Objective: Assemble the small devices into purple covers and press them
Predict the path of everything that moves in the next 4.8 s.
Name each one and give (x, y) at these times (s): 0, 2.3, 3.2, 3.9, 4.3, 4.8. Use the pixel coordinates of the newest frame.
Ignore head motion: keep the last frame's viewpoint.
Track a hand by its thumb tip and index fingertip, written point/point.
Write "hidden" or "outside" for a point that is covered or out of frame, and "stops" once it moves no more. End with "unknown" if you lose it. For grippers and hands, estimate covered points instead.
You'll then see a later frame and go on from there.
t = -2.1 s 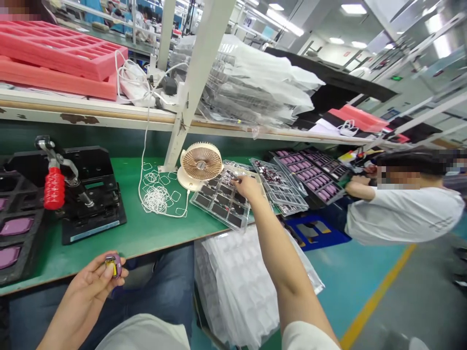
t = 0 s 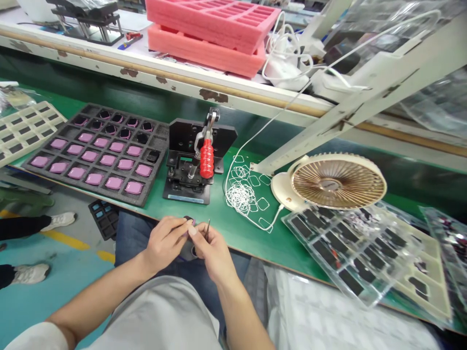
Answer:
black tweezers: (208, 229) outside (245, 246) (221, 275) (218, 281) (210, 282)
small device with yellow battery: (190, 223) (232, 281) (189, 236) (196, 236) stops
purple cover: hidden outside (236, 230) (199, 236) (196, 238) (195, 238)
left hand: (185, 229)/(195, 223) (244, 281)/(232, 264) (185, 230)/(190, 221) (193, 242)/(196, 225) (194, 248)/(195, 226) (193, 251)/(191, 229)
right hand: (192, 227)/(195, 239) outside (241, 238)/(235, 231) (204, 249)/(200, 242) (203, 253)/(197, 246) (203, 256)/(194, 245)

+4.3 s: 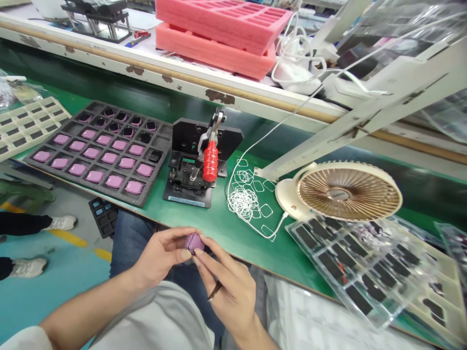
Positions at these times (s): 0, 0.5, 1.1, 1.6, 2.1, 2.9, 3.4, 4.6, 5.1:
black tweezers: (215, 291) (207, 291) (202, 292) (197, 263) (211, 254) (192, 201) (190, 213) (192, 239) (181, 198)
small device with yellow battery: (193, 243) (192, 243) (191, 243) (187, 241) (195, 238) (188, 210) (163, 219) hidden hidden
purple cover: (195, 243) (193, 243) (192, 243) (187, 241) (195, 238) (188, 210) (163, 219) hidden hidden
assembled purple device: hidden hidden hidden hidden hidden hidden (186, 185) (175, 214) (68, 126)
red-handled press lever: (211, 161) (211, 161) (211, 161) (211, 161) (211, 161) (205, 172) (245, 60) stops
left hand: (192, 253)/(194, 230) (191, 257)/(189, 233) (193, 257)/(190, 232) (185, 239)/(185, 229) (193, 243)/(193, 220) (190, 211)/(195, 207) (162, 220)/(171, 216) (197, 199)/(198, 188) unknown
right hand: (202, 259)/(195, 251) (201, 262)/(192, 250) (203, 261)/(192, 250) (190, 252)/(192, 249) (195, 242)/(201, 257) (191, 179)/(193, 160) (193, 199)/(188, 195) (173, 221)/(170, 207) (63, 129)/(73, 125)

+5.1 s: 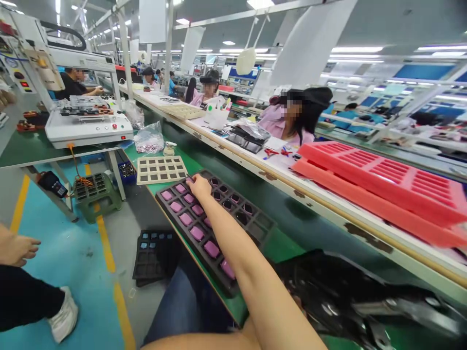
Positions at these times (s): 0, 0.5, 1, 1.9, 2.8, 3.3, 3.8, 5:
black tweezers: outside (466, 323) outside hidden outside stops
right hand: (187, 182)/(193, 181) (374, 246)/(357, 247) outside outside unknown

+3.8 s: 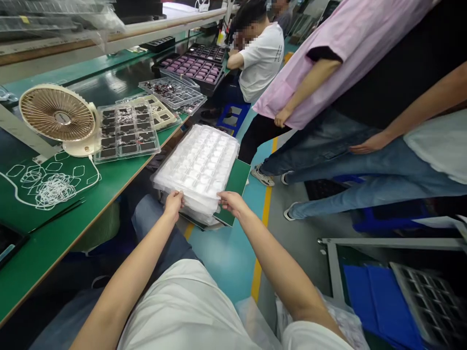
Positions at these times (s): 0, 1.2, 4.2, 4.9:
clear tray with white foam sheet: (198, 165) (209, 154) hidden hidden
stack of cover trays on green board: (207, 194) (207, 194) hidden (6, 186)
left hand: (183, 188)/(183, 190) (206, 170)/(197, 162) (137, 239)/(140, 235) (118, 254)/(126, 260)
right hand: (216, 189)/(216, 191) (243, 162)/(225, 167) unknown

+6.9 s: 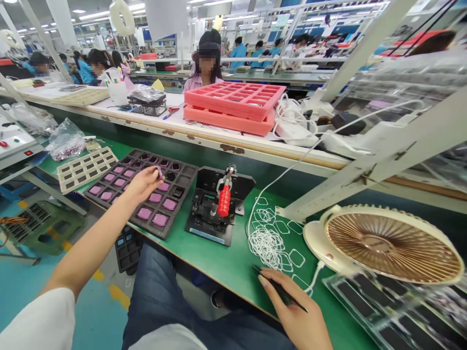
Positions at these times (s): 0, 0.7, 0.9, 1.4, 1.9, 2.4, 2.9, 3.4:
black tweezers: (281, 290) (262, 304) (253, 308) (251, 313) (254, 334) (293, 317) (322, 292) outside
small device with yellow battery: (159, 174) (216, 262) (216, 266) (217, 269) (218, 271) (220, 266) (219, 267) (223, 281)
left hand: (163, 172)/(162, 172) (221, 258)/(226, 251) (226, 267)/(229, 257) (226, 267)/(225, 257) (226, 269)/(227, 257) (224, 261)/(228, 256) (223, 264)/(226, 258) (225, 281)/(225, 266)
right hand: (263, 282)/(262, 276) (244, 288)/(247, 283) (235, 289)/(235, 282) (231, 291)/(230, 284) (231, 298)/(229, 293) (273, 289)/(278, 285) (314, 277)/(302, 273) outside

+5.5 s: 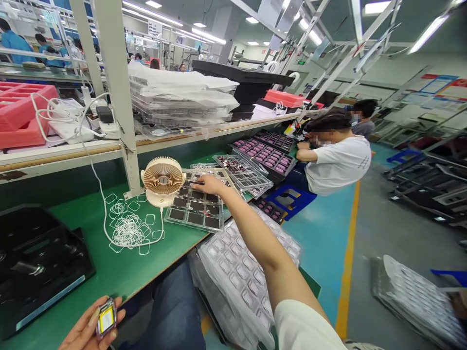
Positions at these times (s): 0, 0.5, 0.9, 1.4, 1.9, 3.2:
black tweezers: (196, 182) (199, 177) (214, 174) (158, 253) (101, 307) (106, 299)
small device with yellow battery: hidden hidden hidden (104, 286) (76, 302) (76, 312)
right hand: (193, 188)/(196, 185) (194, 181)/(197, 180) (202, 173)/(204, 176) (138, 258)/(138, 256) (89, 308)/(78, 311) (72, 333)/(77, 303)

